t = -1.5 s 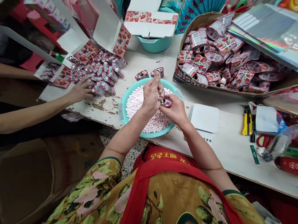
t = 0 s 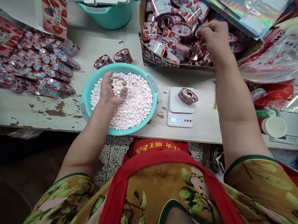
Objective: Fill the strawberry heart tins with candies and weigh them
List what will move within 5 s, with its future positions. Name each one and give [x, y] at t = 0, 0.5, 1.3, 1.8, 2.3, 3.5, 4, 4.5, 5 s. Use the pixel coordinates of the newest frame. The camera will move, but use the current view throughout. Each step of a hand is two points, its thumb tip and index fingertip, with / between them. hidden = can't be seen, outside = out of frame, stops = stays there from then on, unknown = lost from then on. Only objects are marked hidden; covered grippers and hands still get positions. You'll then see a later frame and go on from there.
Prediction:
strawberry heart tin: [188, 96] [188, 96] [146, 95] [149, 94] [183, 97] [184, 99] [166, 100] [144, 96] [163, 92]
left hand: [114, 67]/[122, 81] [134, 89]/[133, 87] [126, 74]/[144, 75] [135, 79]/[140, 81] [140, 94]/[141, 91] [142, 94]/[142, 91] [149, 76]/[160, 80] [134, 82]/[138, 78] [140, 75]/[140, 77]

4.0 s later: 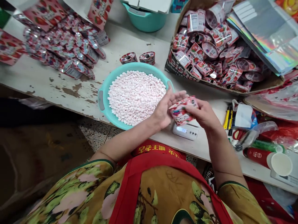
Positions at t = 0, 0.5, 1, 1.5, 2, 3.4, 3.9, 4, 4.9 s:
strawberry heart tin: [183, 111] [163, 101] [181, 102] [185, 106] [197, 113] [203, 114] [147, 31] [145, 45] [140, 44]
strawberry heart tin: hidden hidden hidden hidden hidden [233, 119] [215, 120] [211, 117] [164, 90]
left hand: [173, 84]/[181, 90] [156, 85]/[160, 83] [164, 81]/[163, 83] [175, 91]/[170, 90] [147, 74]/[148, 70] [196, 116]/[196, 118] [144, 37]/[143, 37] [143, 46]/[142, 46] [145, 76]/[141, 83]
right hand: [187, 106]/[184, 105] [160, 99]/[166, 100] [177, 107]/[183, 99] [184, 107]/[188, 103] [197, 117]/[205, 109] [239, 121]/[234, 116] [220, 120]/[221, 116] [214, 116]/[216, 113] [154, 94]/[160, 84]

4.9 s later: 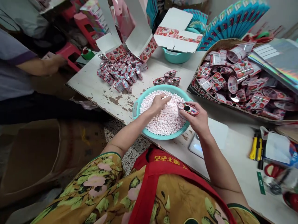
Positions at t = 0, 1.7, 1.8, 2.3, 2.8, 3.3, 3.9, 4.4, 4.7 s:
strawberry heart tin: [188, 109] [181, 106] [182, 107] [186, 108] [189, 110] [177, 111] [211, 119] [218, 132] [218, 132]
left hand: [172, 96]/[168, 101] [188, 73]/[185, 90] [187, 72]/[187, 88] [185, 97]/[186, 99] [174, 101]/[169, 105] [175, 79]/[177, 92] [175, 97]/[170, 100] [176, 110]/[172, 108] [173, 104]/[169, 103]
right hand: [180, 111]/[184, 104] [171, 108]/[175, 104] [172, 108]/[175, 104] [176, 109]/[179, 101] [182, 112]/[185, 104] [172, 113]/[172, 106] [203, 121]/[209, 114] [231, 110]/[242, 103] [226, 85]/[234, 80]

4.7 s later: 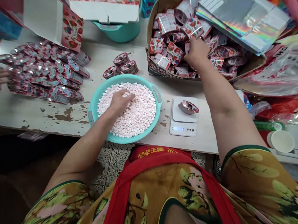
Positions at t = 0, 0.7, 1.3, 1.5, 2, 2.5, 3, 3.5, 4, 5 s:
strawberry heart tin: [189, 48] [150, 97] [134, 99] [134, 96] [137, 97] [139, 97] [168, 100] [217, 117] [218, 121] [218, 120]
left hand: [134, 94]/[131, 95] [102, 76]/[111, 83] [101, 65]/[112, 75] [102, 61]/[115, 75] [117, 60]/[118, 75] [120, 58]/[123, 74] [100, 69]/[106, 79] [179, 98]/[172, 101] [193, 110]/[190, 106] [191, 105]/[188, 104]
right hand: [184, 51]/[191, 43] [143, 102]/[147, 89] [126, 106]/[126, 97] [126, 105]/[127, 96] [127, 103]/[129, 94] [129, 104]/[130, 95] [161, 106]/[165, 93] [216, 117]/[223, 112] [215, 119]/[221, 115] [216, 119]/[222, 115]

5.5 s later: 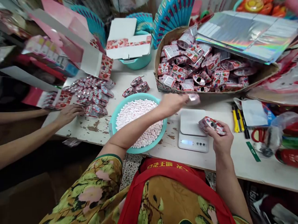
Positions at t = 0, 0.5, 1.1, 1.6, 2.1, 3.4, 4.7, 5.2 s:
strawberry heart tin: [192, 99] [145, 86] [140, 86] stops
strawberry heart tin: [212, 126] [197, 122] stops
strawberry heart tin: hidden hidden [178, 75] [163, 102] [146, 115] [151, 114] [160, 108] [171, 118]
left hand: [181, 102]/[182, 101] [147, 91]/[145, 91] [153, 111]/[152, 109] [145, 112]/[143, 113] [121, 89]/[131, 96] [142, 89]/[141, 96] [107, 127]/[105, 137] [114, 118]/[109, 128]
right hand: [206, 127]/[213, 121] [191, 81]/[195, 73] [181, 79]/[186, 75] [161, 111]/[168, 96] [141, 122]/[140, 111] [145, 119]/[147, 113] [154, 110]/[158, 103] [166, 118]/[168, 111]

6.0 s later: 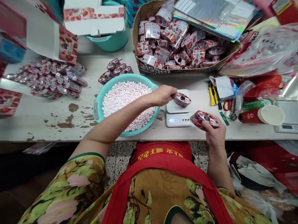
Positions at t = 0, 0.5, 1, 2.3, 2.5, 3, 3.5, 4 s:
strawberry heart tin: [182, 100] [182, 100] [182, 100] [182, 100] [182, 100] [182, 100] [183, 100] [146, 56]
strawberry heart tin: [204, 121] [207, 121] [206, 122] [202, 117] [199, 118] [197, 118] [199, 119] [192, 110]
left hand: [169, 99]/[173, 101] [178, 92]/[183, 93] [158, 92]/[158, 92] [162, 94]/[161, 94] [179, 97]/[181, 99] [182, 92]/[186, 92] [179, 96]/[182, 95] [143, 62]/[141, 62]
right hand: [201, 121]/[205, 114] [203, 122]/[207, 115] [202, 122]/[207, 116] [198, 118]/[202, 112] [196, 118]/[199, 113] [193, 119]/[196, 112] [196, 119]/[199, 113] [186, 113]/[191, 106]

